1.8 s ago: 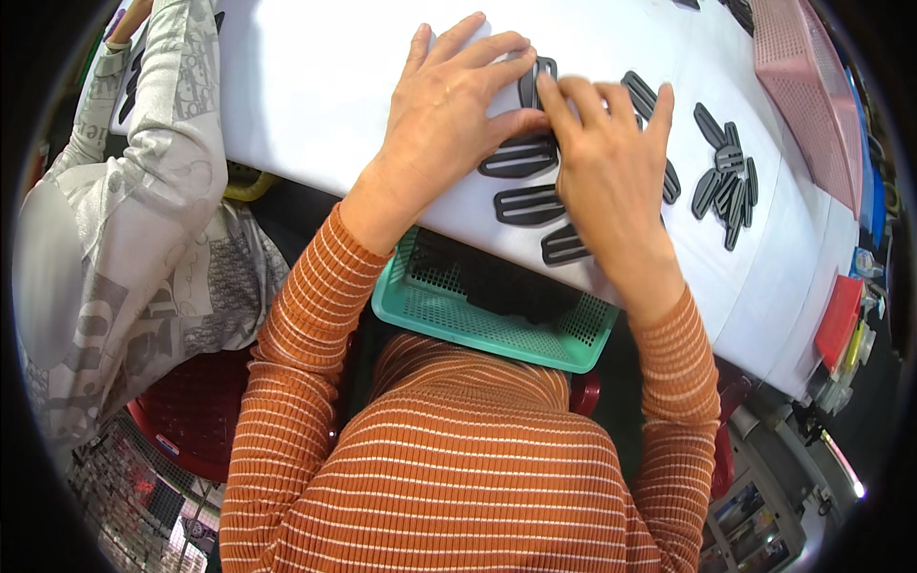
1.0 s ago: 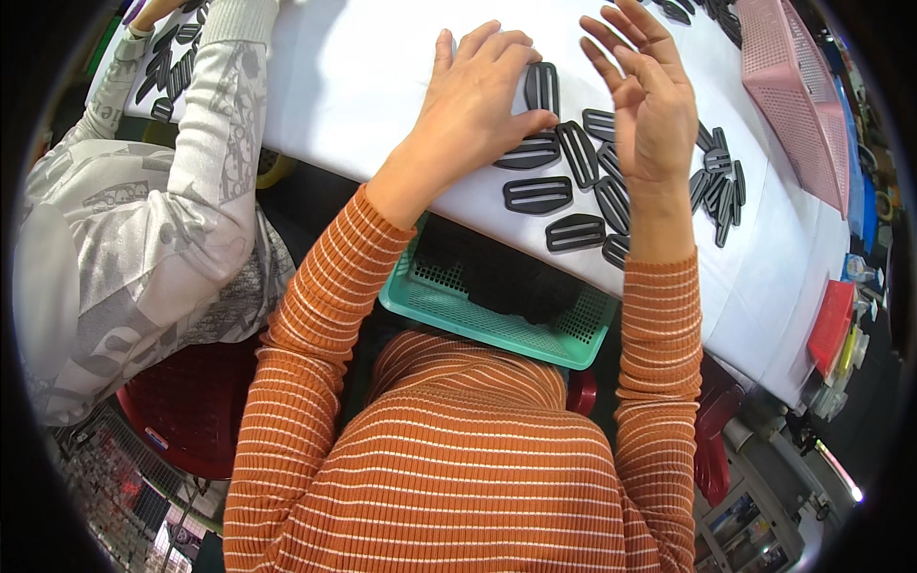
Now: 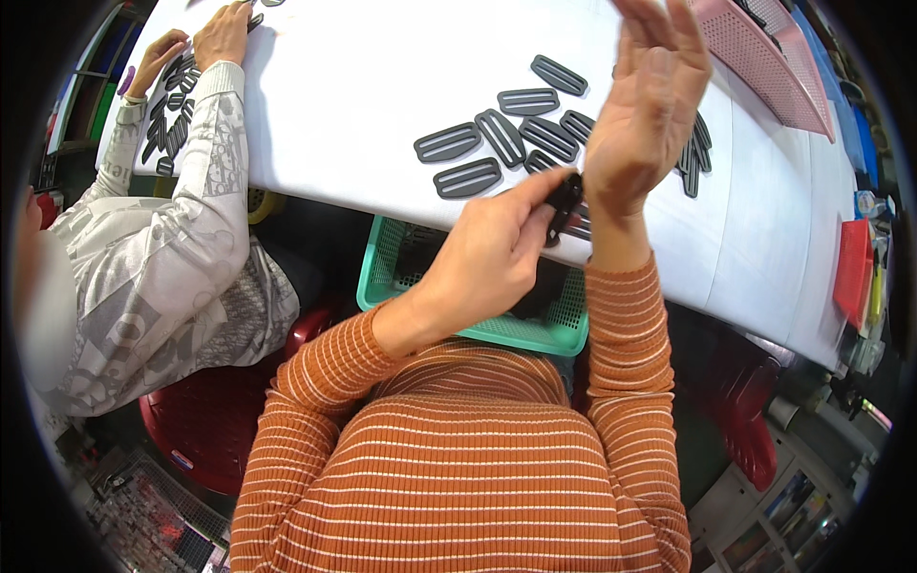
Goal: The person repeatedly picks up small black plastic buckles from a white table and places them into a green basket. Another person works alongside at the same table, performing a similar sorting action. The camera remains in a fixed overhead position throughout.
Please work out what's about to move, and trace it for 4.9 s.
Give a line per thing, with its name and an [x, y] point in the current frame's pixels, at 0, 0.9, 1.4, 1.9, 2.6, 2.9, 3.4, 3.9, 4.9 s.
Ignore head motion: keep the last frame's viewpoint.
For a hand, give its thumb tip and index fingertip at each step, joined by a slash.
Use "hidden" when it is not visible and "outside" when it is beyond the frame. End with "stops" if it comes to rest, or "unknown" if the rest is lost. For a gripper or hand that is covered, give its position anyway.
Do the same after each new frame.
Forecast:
black plastic buckle: [563, 208] [527, 236] [507, 211] hidden hidden hidden hidden hidden hidden
black plastic buckle: hidden hidden hidden hidden [585, 136] [591, 116] stops
black plastic buckle: hidden hidden hidden hidden hidden [506, 172] [504, 152] [490, 171] [490, 171]
black plastic buckle: hidden hidden hidden hidden hidden [515, 171] [519, 165] [490, 234] [490, 234]
black plastic buckle: hidden hidden hidden hidden hidden [568, 214] [603, 250] [611, 226] [611, 226]
left hand: [541, 208]/[561, 172] [523, 241]/[545, 214] [487, 138]/[480, 93] [459, 252]/[484, 228] [476, 178]/[505, 157] [485, 183]/[507, 156] [502, 183]/[527, 151] [479, 234]/[496, 206] [517, 160]/[542, 123]
right hand: [658, 64]/outside [549, 106]/[547, 68] [514, 155]/[510, 103] [550, 268]/[547, 228] [629, 154]/[624, 119] [589, 228]/[602, 197] [617, 262]/[629, 245] [549, 257]/[563, 228] [581, 219]/[590, 203]

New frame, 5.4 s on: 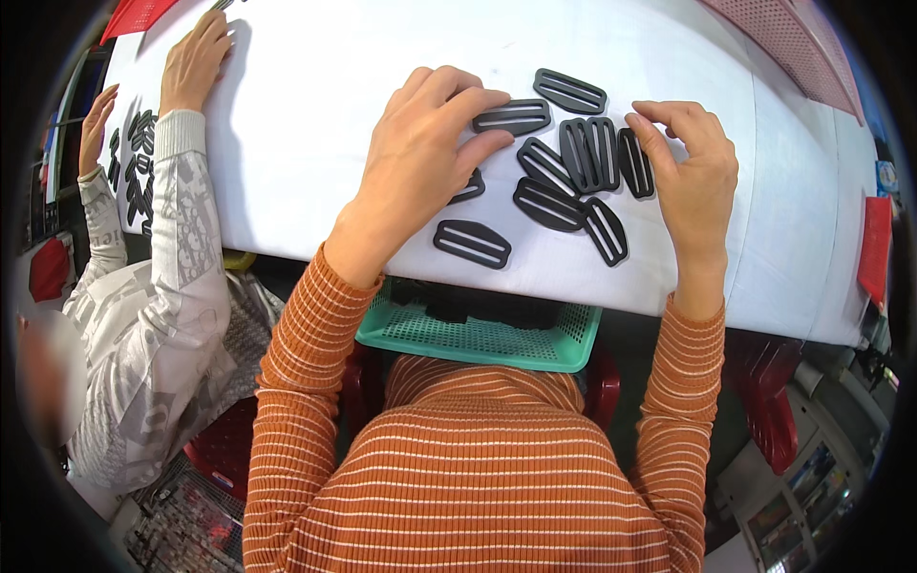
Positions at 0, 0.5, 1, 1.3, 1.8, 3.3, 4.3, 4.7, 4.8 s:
black plastic buckle: [512, 117] [496, 97] [482, 84] [481, 97] [490, 105] [484, 100] stops
black plastic buckle: [635, 162] [654, 127] [671, 93] stops
black plastic buckle: [580, 155] [580, 155] [604, 125] [618, 129] [612, 137] stops
black plastic buckle: [605, 153] [619, 145] [636, 134] [643, 114] [674, 146] [647, 130] stops
black plastic buckle: [471, 244] [471, 244] [471, 244] [471, 244] [471, 244] [471, 244] [492, 222] [483, 247] [483, 235]
black plastic buckle: [605, 231] [605, 231] [605, 231] [605, 231] [605, 231] [605, 231] [613, 227] [626, 215] [634, 221]
left hand: [498, 135]/[502, 97] [478, 122]/[488, 78] [460, 89]/[454, 80] [451, 84]/[456, 73] [448, 90]/[464, 77] [372, 191]/[379, 173] [466, 233]/[473, 211] [464, 274]/[481, 246] [448, 256]/[463, 226]
right hand: [618, 125]/[632, 112] [602, 98]/[604, 86] [603, 123]/[612, 98] [611, 147]/[626, 122] [657, 166]/[681, 137] [629, 248]/[651, 217] [597, 254]/[619, 220] [632, 241]/[638, 219] [644, 237]/[648, 217]

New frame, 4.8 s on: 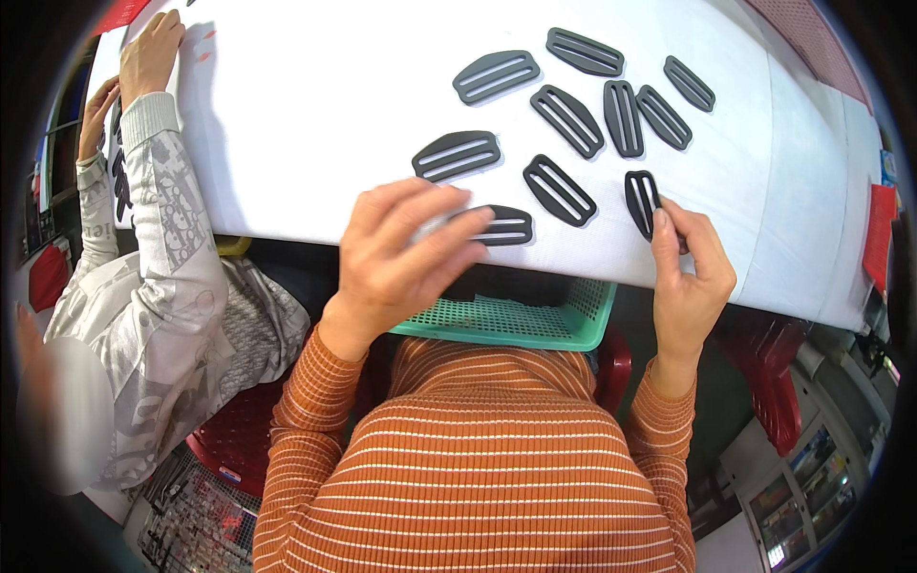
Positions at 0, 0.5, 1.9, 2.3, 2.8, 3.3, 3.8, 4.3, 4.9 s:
black plastic buckle: [496, 76] [496, 76] [517, 76] [504, 78] [487, 80] [487, 80] [487, 80] hidden hidden
black plastic buckle: [585, 52] [585, 52] [585, 52] [579, 53] [555, 35] [555, 35] [570, 42] hidden hidden
black plastic buckle: [689, 83] [689, 83] [689, 83] [689, 83] [689, 83] [660, 90] hidden hidden hidden
black plastic buckle: [567, 120] [567, 120] [567, 139] [551, 130] [551, 130] [551, 130] [551, 130] hidden hidden
black plastic buckle: [622, 117] [622, 117] [622, 117] [585, 135] [578, 135] [578, 135] [594, 144] hidden hidden
black plastic buckle: [663, 116] [663, 116] [663, 116] [663, 116] [663, 116] [663, 116] [628, 116] hidden hidden
black plastic buckle: [456, 155] [456, 155] [456, 155] [456, 155] [456, 155] [456, 155] [483, 156] hidden hidden
black plastic buckle: [643, 203] [637, 184] [637, 184] [637, 184] [637, 184] [637, 184] [648, 201] hidden hidden
left hand: [457, 237]/[475, 207] [462, 234]/[483, 194] [492, 100]/[499, 70] [537, 67]/[551, 38] [484, 22]/outside [409, 75]/[423, 51] [480, 95]/[475, 38] [482, 260]/[491, 194] outside
right hand: [653, 219]/[658, 200] [596, 223]/[609, 194] [593, 152]/[607, 133] [610, 137]/[615, 122] [643, 115]/[651, 105] [674, 105]/[677, 92] [562, 109]/[569, 43] [490, 269]/[496, 198] outside

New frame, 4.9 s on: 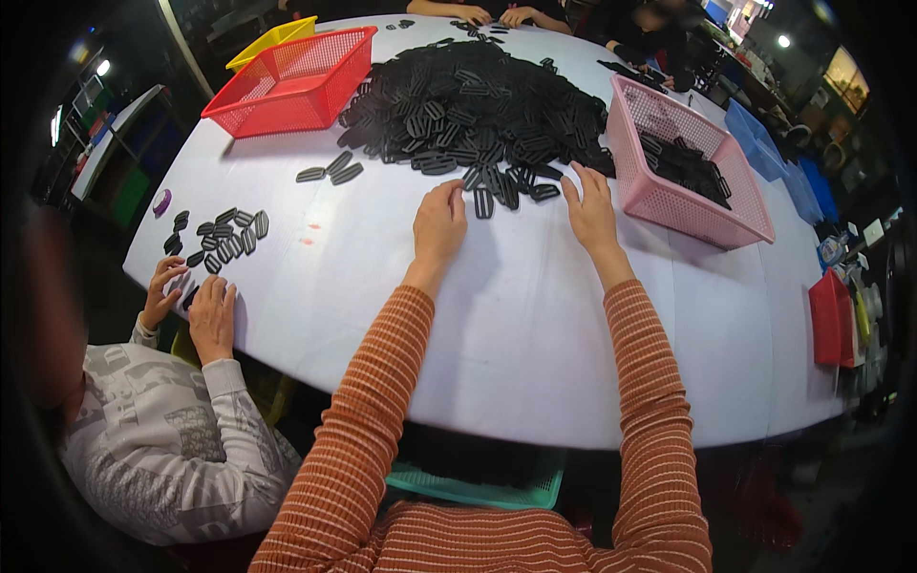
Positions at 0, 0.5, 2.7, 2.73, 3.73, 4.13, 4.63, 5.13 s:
bunch of black plastic buckles: hidden [569, 151] [540, 275] stops
black plastic buckle: hidden hidden hidden hidden [477, 358] [479, 357] [481, 374] [457, 370]
black plastic buckle: hidden hidden [461, 327] [460, 328] [455, 329] [455, 329] [455, 329] [440, 336]
black plastic buckle: hidden hidden hidden hidden [536, 338] [536, 336] [533, 354] [530, 370]
left hand: [456, 198]/[460, 187] [459, 208]/[462, 195] [461, 370]/[473, 344] [466, 372]/[479, 347] [486, 410]/[501, 380] [461, 384]/[473, 359] [464, 381]/[467, 359] [437, 348]/[435, 321]
right hand: [560, 181]/[572, 166] [563, 135]/[584, 129] [531, 371]/[529, 342] [518, 378]/[515, 349] [570, 405]/[575, 393] [541, 355]/[546, 328] [502, 339]/[503, 314] [501, 338]/[506, 317]

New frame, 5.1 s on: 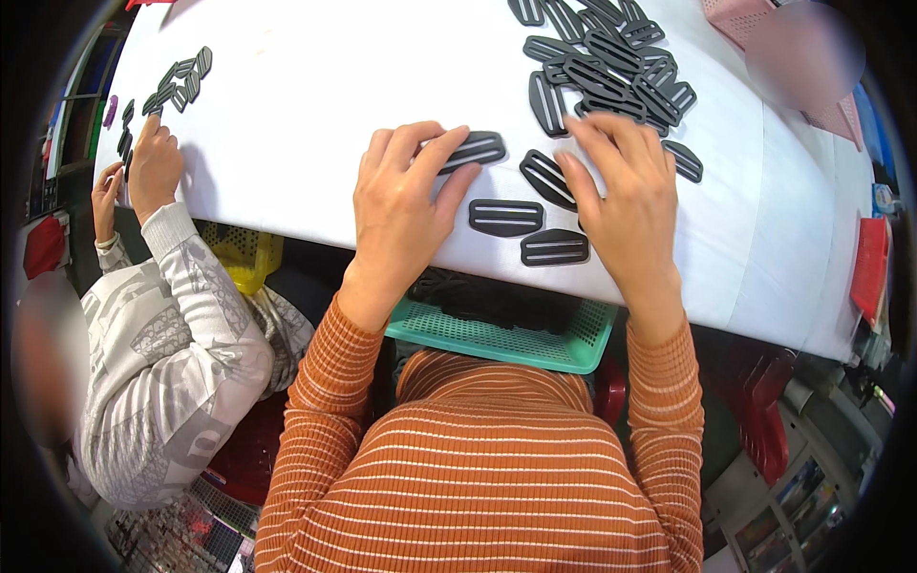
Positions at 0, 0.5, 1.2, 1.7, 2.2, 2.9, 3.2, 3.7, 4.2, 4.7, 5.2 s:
black plastic buckle: [555, 248] [555, 248] [555, 248] [555, 248] [555, 248] [555, 248] [555, 248] [555, 248] [567, 282] [589, 282] [589, 282]
black plastic buckle: hidden hidden [626, 263] [626, 263] [626, 263] [626, 263] [626, 263] [649, 282] [654, 285] [660, 289] [647, 298]
black plastic buckle: [470, 150] [446, 167] [450, 158] [450, 158] [450, 158] [450, 158] [450, 158] [450, 158] [450, 158] [459, 207] [467, 229]
black plastic buckle: [550, 179] [550, 179] [550, 179] [550, 179] [550, 179] [608, 254] [617, 259] stops
black plastic buckle: [547, 103] [510, 155] [511, 142] [502, 117] [511, 129] [532, 148] [527, 154] stops
black plastic buckle: hidden hidden [537, 172] [537, 172] [537, 172] [537, 172] [566, 229] stops
black plastic buckle: hidden [596, 126] [596, 126] [596, 126] [611, 147] [640, 226] stops
black plastic buckle: [682, 160] [682, 160] [667, 137] [663, 190] [672, 211] [685, 243] stops
left hand: [464, 168]/[462, 130] [441, 184]/[437, 143] [469, 157]/[505, 122] [457, 134]/[475, 101] [459, 143]/[485, 91] [519, 170]/[534, 146] [551, 243]/[574, 220] [502, 244]/[526, 221] [508, 235]/[516, 218] [440, 205]/[456, 182] [454, 210]/[480, 190]
right hand: [560, 160]/[571, 131] [558, 153]/[568, 138] [678, 157]/[683, 125] [687, 203]/[692, 195] [613, 171]/[626, 156] [614, 274]/[625, 256] [635, 281]/[656, 260] [669, 283]/[677, 270] [582, 294]/[590, 282] [667, 290]/[677, 278] [653, 274]/[670, 244]

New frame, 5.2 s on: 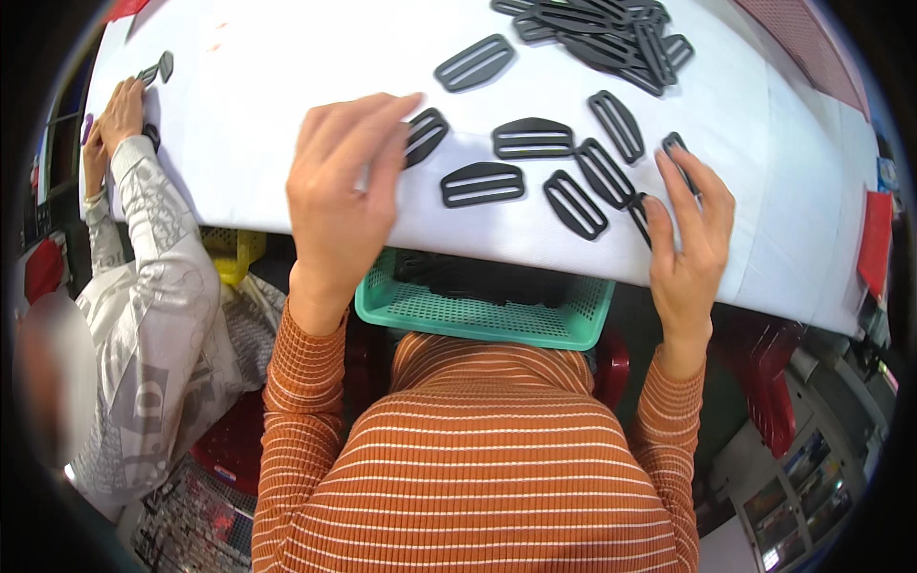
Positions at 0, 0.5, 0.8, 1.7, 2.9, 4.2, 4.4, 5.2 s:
black plastic buckle: [575, 203] [575, 203] [575, 203] [575, 203] [575, 203] [575, 203] [575, 203] [589, 237]
black plastic buckle: [420, 139] [420, 139] [420, 139] [420, 139] [420, 139] [420, 139] [422, 147] [429, 178]
black plastic buckle: [605, 172] [605, 172] [605, 172] [605, 172] [605, 172] [610, 214] [613, 222] [636, 217]
black plastic buckle: [533, 139] [533, 139] [533, 139] [533, 139] [533, 139] [558, 163] [546, 166] [546, 166]
black plastic buckle: [616, 126] [620, 121] [629, 134] [617, 149] [666, 185] stops
left hand: [393, 129]/[415, 98] [594, 118]/[605, 85] [596, 130]/[607, 97] [591, 140]/[603, 107] [339, 88]/[348, 55] [539, 174]/[554, 144] [511, 185]/[529, 149] [433, 199]/[438, 158]
right hand: [647, 197]/[659, 154] [618, 155]/[623, 107] [625, 202]/[628, 157] [665, 231]/[676, 215] [695, 231]/[711, 200] [627, 226]/[638, 200] [626, 226]/[637, 209] [591, 265]/[608, 238]

